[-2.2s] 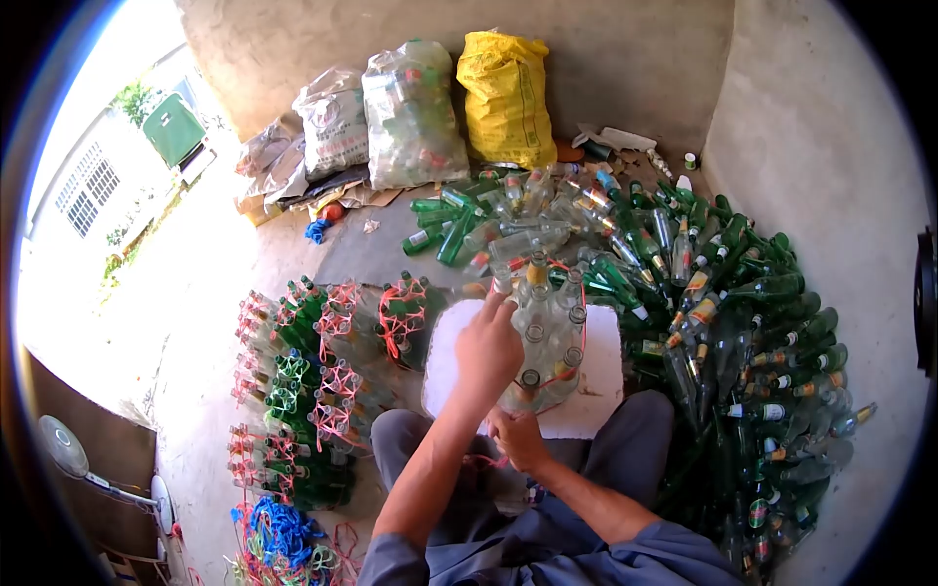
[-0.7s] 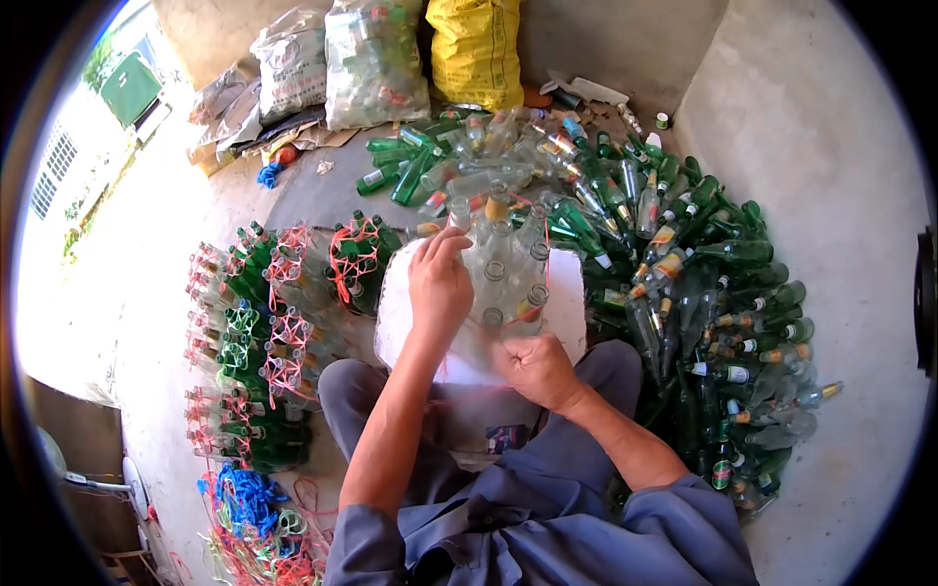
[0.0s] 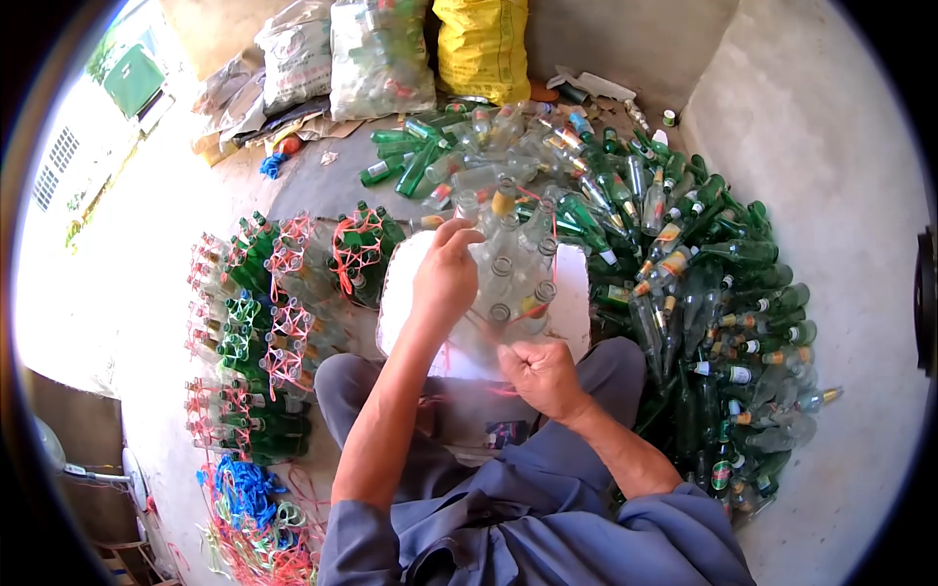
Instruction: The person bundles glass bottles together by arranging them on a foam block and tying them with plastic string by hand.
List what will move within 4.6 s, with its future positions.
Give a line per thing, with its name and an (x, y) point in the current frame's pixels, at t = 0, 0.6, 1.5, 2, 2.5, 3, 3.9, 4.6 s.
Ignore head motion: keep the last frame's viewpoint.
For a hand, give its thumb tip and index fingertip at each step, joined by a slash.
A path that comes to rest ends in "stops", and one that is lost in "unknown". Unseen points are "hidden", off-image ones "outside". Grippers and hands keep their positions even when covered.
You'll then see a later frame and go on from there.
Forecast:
bundle of clear glass bottles: (500, 268) (501, 267) (510, 268) (514, 257) (519, 259) (524, 258) (511, 262) (511, 262)
red plastic string: (491, 334) (505, 306) (523, 322) (519, 324) (520, 329) (514, 318) (511, 308) (523, 316)
left hand: (462, 252)/(477, 239) (458, 257)/(481, 240) (516, 318)/(528, 278) (523, 326)/(550, 276) (523, 316)/(550, 289) (489, 285)/(509, 272) (489, 247)/(502, 251) (492, 262)/(514, 237)
right hand: (501, 352)/(523, 372) (523, 308)/(539, 324) (514, 325)/(511, 343) (506, 326)/(504, 323) (512, 331)/(514, 364) (513, 329)/(511, 353) (516, 326)/(513, 351) (540, 335)/(534, 361)

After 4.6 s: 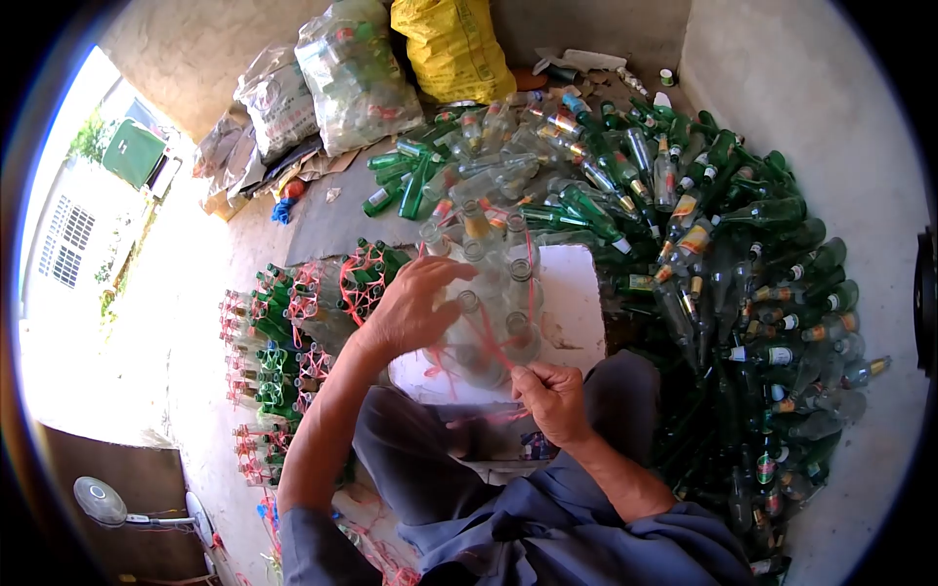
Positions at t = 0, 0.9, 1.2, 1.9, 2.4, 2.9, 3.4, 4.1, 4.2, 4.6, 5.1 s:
red plastic string: (498, 352) (506, 359) (508, 362) (511, 363) (512, 309) (521, 307) (516, 308) (510, 308) (505, 309) stops
left hand: (452, 304)/(473, 270) (485, 342)/(463, 286) (482, 339)/(464, 287) (482, 336)/(462, 287) (484, 338)/(464, 287) (492, 327)/(498, 294) (491, 316)/(510, 288) (486, 313)/(491, 299) (474, 315)/(478, 304) (450, 303)/(450, 297) (451, 288)/(456, 285)
right hand: (517, 371)/(516, 397) (523, 383)/(526, 404) (527, 387)/(530, 407) (529, 392)/(538, 412) (533, 292)/(550, 304) (524, 303)/(533, 321) (511, 311)/(536, 325) (513, 309)/(531, 327) stops

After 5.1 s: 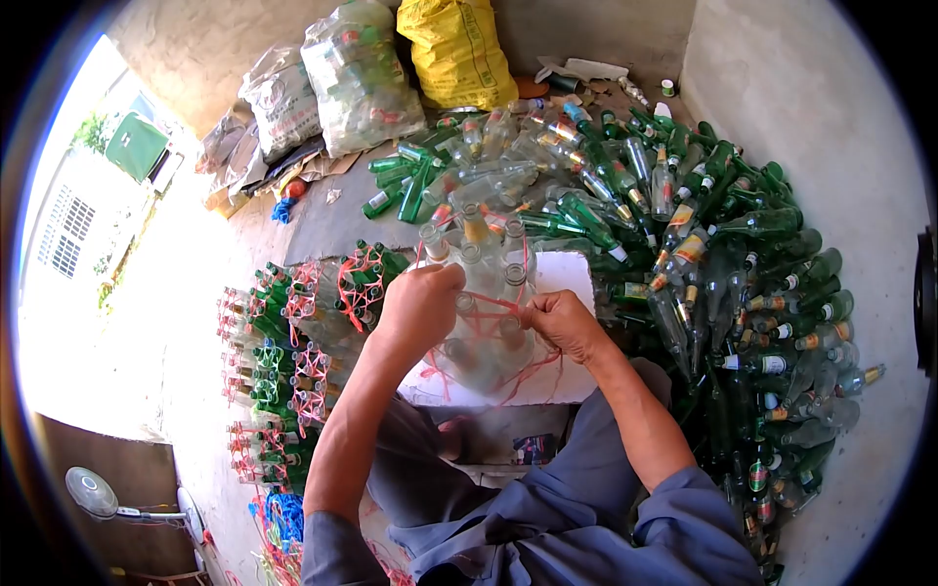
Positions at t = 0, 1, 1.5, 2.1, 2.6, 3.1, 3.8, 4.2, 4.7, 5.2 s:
red plastic string: (495, 306) (533, 296) (537, 295) (541, 297) (538, 304) (530, 262) (522, 272) (517, 264) (502, 262) (492, 257)
left hand: (448, 290)/(453, 287) (515, 338)/(523, 325) (512, 336)/(515, 325) (516, 334)/(518, 318) (517, 334)/(518, 320) (516, 323)/(519, 301) (522, 284)/(507, 247) (504, 281)/(495, 259) (469, 268)/(466, 253) (453, 245)/(452, 238)
right hand: (513, 309)/(524, 327) (536, 285)/(540, 299) (541, 279)/(555, 293) (558, 295)/(568, 301) (498, 258)/(503, 252) (528, 261)/(531, 266) (506, 271)/(525, 283) (508, 269)/(523, 281) (511, 266)/(521, 279) (515, 265)/(519, 278)

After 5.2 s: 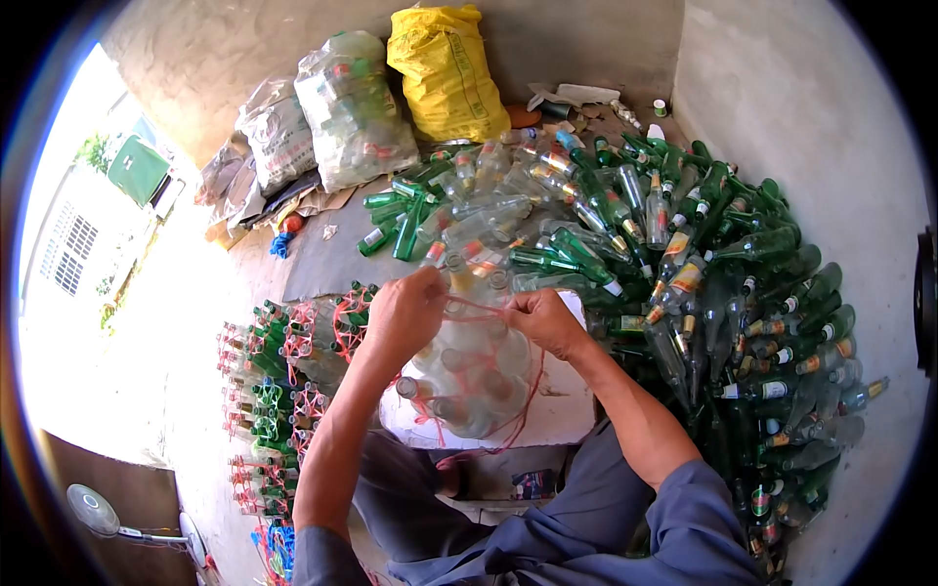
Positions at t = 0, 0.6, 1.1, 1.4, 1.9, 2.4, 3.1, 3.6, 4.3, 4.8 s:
red plastic string: (478, 309) (492, 310) (520, 304) (520, 306) (524, 306) (528, 313) (529, 290) (525, 294) (531, 307) (485, 270)
left hand: (437, 300)/(437, 292) (440, 303)/(449, 299) (509, 344)/(517, 329) (505, 341)/(510, 328) (498, 339)/(503, 328) (495, 339)/(501, 330) (498, 329)/(501, 317) (490, 305)/(487, 297) (488, 307)/(486, 304) (469, 303)/(470, 294)
right hand: (502, 316)/(507, 327) (523, 303)/(529, 313) (525, 292)/(532, 303) (522, 288)/(539, 305) (530, 289)/(548, 306) (542, 313)/(546, 315) (483, 264)/(484, 265) (480, 263)/(475, 269) (478, 284)/(485, 284) (478, 275)/(485, 282)

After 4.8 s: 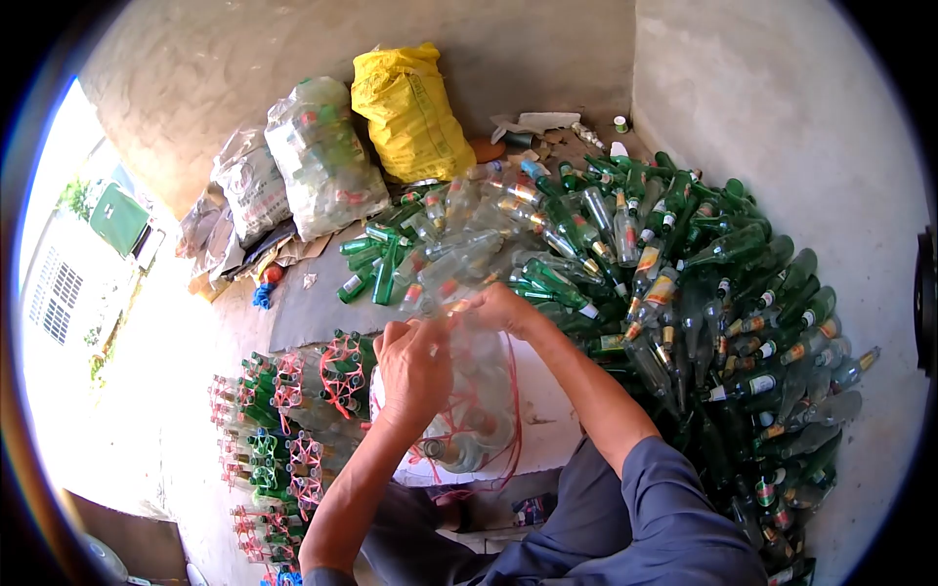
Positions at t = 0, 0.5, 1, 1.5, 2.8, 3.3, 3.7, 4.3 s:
red plastic string: (457, 312) (449, 331) (444, 324) (440, 324) (451, 326) (436, 309) (399, 351) (420, 319)
left hand: (444, 345)/(443, 337) (436, 372)/(434, 367) (416, 360)/(417, 366) (422, 360)/(422, 362) (439, 277)/(443, 271) (422, 286)/(429, 284) (416, 278)/(419, 277) (427, 248)/(431, 244)
right hand: (452, 317)/(460, 322) (455, 321)/(457, 318) (459, 315)/(464, 320) (463, 296)/(468, 299) (437, 381)/(433, 373) (428, 406)/(425, 372) (431, 368)/(452, 306) (423, 355)/(458, 322)

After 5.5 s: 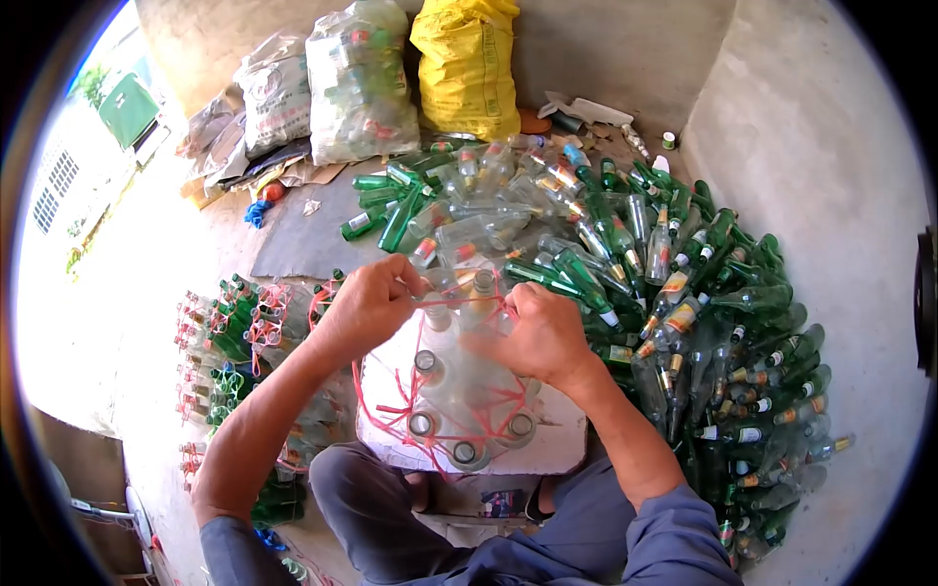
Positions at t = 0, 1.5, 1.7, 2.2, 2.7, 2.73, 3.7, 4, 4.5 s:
red plastic string: (454, 300) (410, 300) (381, 307) (420, 304) (455, 304) (455, 305) (434, 302) (429, 304) (420, 299)
left hand: (410, 303)/(410, 295) (386, 286)/(378, 291) (338, 305)/(335, 312) (379, 315)/(378, 321) (413, 310)/(409, 311) (414, 309)/(411, 311) (403, 305)/(385, 314) (400, 309)/(383, 321) (388, 296)/(379, 292)
right hand: (469, 336)/(517, 317) (450, 309)/(464, 306) (455, 302)/(467, 296) (467, 290)/(477, 287) (486, 332)/(497, 318) (486, 335)/(496, 322) (462, 407)/(453, 375) (464, 383)/(456, 358) (479, 363)/(454, 283)

